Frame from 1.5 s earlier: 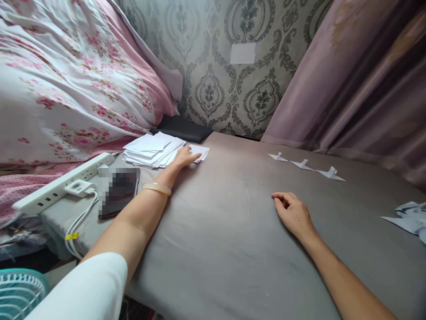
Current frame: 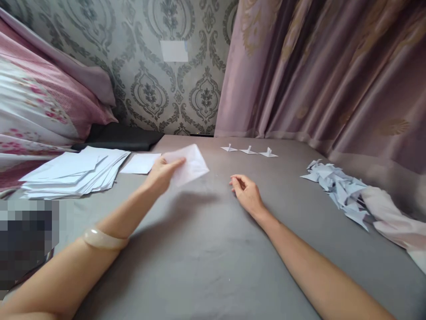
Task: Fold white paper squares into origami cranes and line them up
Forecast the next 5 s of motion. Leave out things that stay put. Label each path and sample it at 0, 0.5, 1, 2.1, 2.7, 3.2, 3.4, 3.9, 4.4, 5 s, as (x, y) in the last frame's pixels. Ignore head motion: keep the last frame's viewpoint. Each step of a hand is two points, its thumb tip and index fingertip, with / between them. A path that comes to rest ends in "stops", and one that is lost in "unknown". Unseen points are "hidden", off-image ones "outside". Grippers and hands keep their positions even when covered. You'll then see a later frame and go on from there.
white paper square: (187, 164) (215, 196) (213, 195) (217, 191) (217, 189) (219, 191) (222, 192) (219, 188) (221, 194) (219, 193)
left hand: (183, 159)/(183, 158) (208, 183)/(207, 189) (203, 182)/(201, 180) (209, 193)/(202, 203) (207, 195)/(200, 203) (215, 202)/(220, 199) (222, 203)/(220, 199) (215, 181)/(216, 186) (217, 191)/(213, 180) (214, 196)/(216, 194)
right hand: (234, 179)/(230, 180) (228, 188)/(226, 183) (231, 194)/(224, 192) (230, 194)/(237, 202) (233, 194)/(237, 199) (233, 200)/(226, 199) (238, 200)/(232, 202) (237, 178)/(233, 182) (225, 190)/(227, 184) (226, 198)/(219, 194)

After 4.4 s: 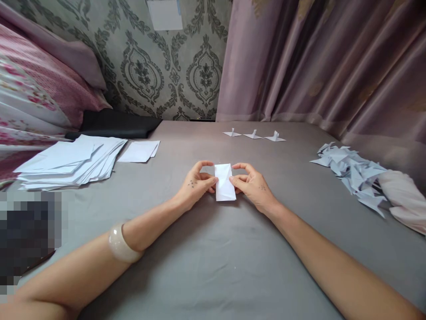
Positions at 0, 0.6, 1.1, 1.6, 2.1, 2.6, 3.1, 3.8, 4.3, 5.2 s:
left hand: (220, 179)/(216, 167) (217, 184)/(220, 182) (217, 181)/(214, 188) (217, 181)/(212, 188) (217, 182)/(212, 188) (216, 186)/(224, 186) (211, 195)/(211, 197) (212, 185)/(211, 189) stops
right hand: (229, 178)/(231, 171) (230, 185)/(223, 182) (226, 180)/(229, 188) (224, 180)/(231, 188) (224, 181)/(231, 189) (228, 183)/(219, 180) (235, 188)/(220, 182) (228, 185)/(221, 182) (225, 185)/(222, 189) (224, 187)/(225, 189)

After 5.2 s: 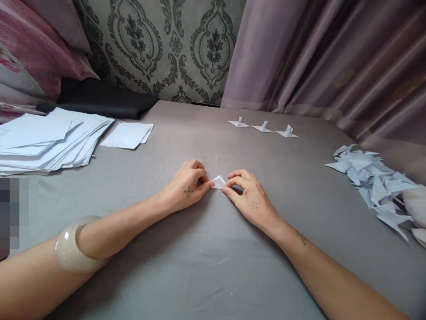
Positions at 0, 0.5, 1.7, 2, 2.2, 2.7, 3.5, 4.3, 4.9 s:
left hand: (213, 183)/(207, 188) (210, 183)/(208, 189) (213, 181)/(204, 183) (210, 182)/(213, 187) (205, 185)/(214, 192) (198, 188)/(205, 191) (210, 183)/(215, 185) (217, 182)/(219, 174) (216, 180)/(221, 172)
right hand: (225, 188)/(226, 191) (227, 188)/(226, 196) (227, 186)/(234, 193) (230, 188)/(230, 188) (229, 194)/(215, 188) (243, 193)/(230, 196) (228, 188)/(229, 180) (226, 190)/(226, 174) (229, 188)/(226, 175)

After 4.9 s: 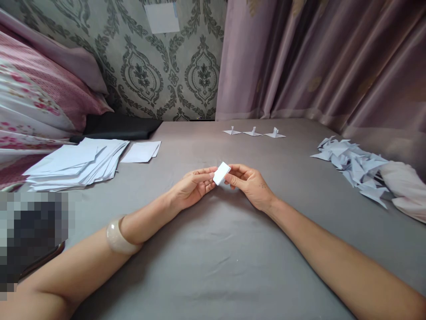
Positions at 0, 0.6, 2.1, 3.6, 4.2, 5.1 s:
white paper square: (222, 173) (221, 173) (212, 169) (211, 180) (211, 177) (216, 175)
left hand: (215, 175)/(219, 169) (216, 175)/(219, 169) (211, 168)/(209, 166) (208, 177)/(197, 160) (213, 194)/(212, 195) (215, 183)/(213, 186)
right hand: (225, 177)/(223, 169) (226, 178)/(222, 171) (226, 175)/(226, 166) (233, 188)/(221, 189) (234, 189)/(224, 187) (229, 184)/(228, 188)

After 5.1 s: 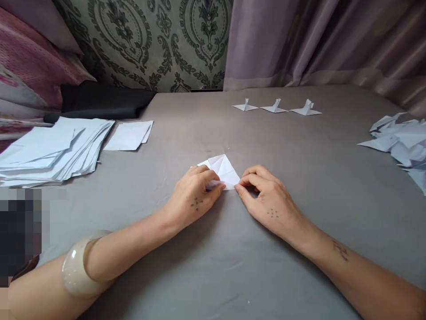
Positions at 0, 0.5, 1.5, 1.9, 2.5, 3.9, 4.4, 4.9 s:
white paper square: (222, 172) (222, 172) (221, 172) (220, 171) (228, 171) (236, 171) stops
left hand: (221, 184)/(218, 187) (221, 184)/(218, 186) (219, 184)/(214, 186) (215, 187)/(209, 191) (214, 185)/(221, 186) (224, 189)/(220, 192) (218, 193)/(234, 197) (221, 194)/(238, 191)
right hand: (240, 186)/(239, 192) (241, 185)/(242, 192) (245, 197)/(227, 195) (243, 198)/(222, 185) (241, 190)/(235, 187) (242, 178)/(244, 181) (244, 182)/(245, 177) (249, 175)/(246, 161)

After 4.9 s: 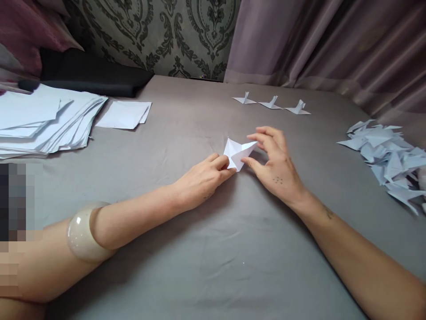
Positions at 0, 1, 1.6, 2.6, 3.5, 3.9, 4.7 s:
white paper square: (238, 154) (231, 156) (231, 156) (237, 158) (226, 161) stops
left hand: (221, 175)/(237, 174) (216, 180)/(219, 183) (209, 171)/(212, 181) (217, 170)/(234, 164) (227, 178)/(221, 182) (225, 170)/(223, 173) (217, 171)/(219, 163)
right hand: (249, 159)/(247, 145) (247, 179)/(232, 173) (249, 184)/(218, 171) (250, 168)/(247, 168) (245, 185)/(238, 187) (244, 179)/(245, 185) (247, 185)/(229, 183)

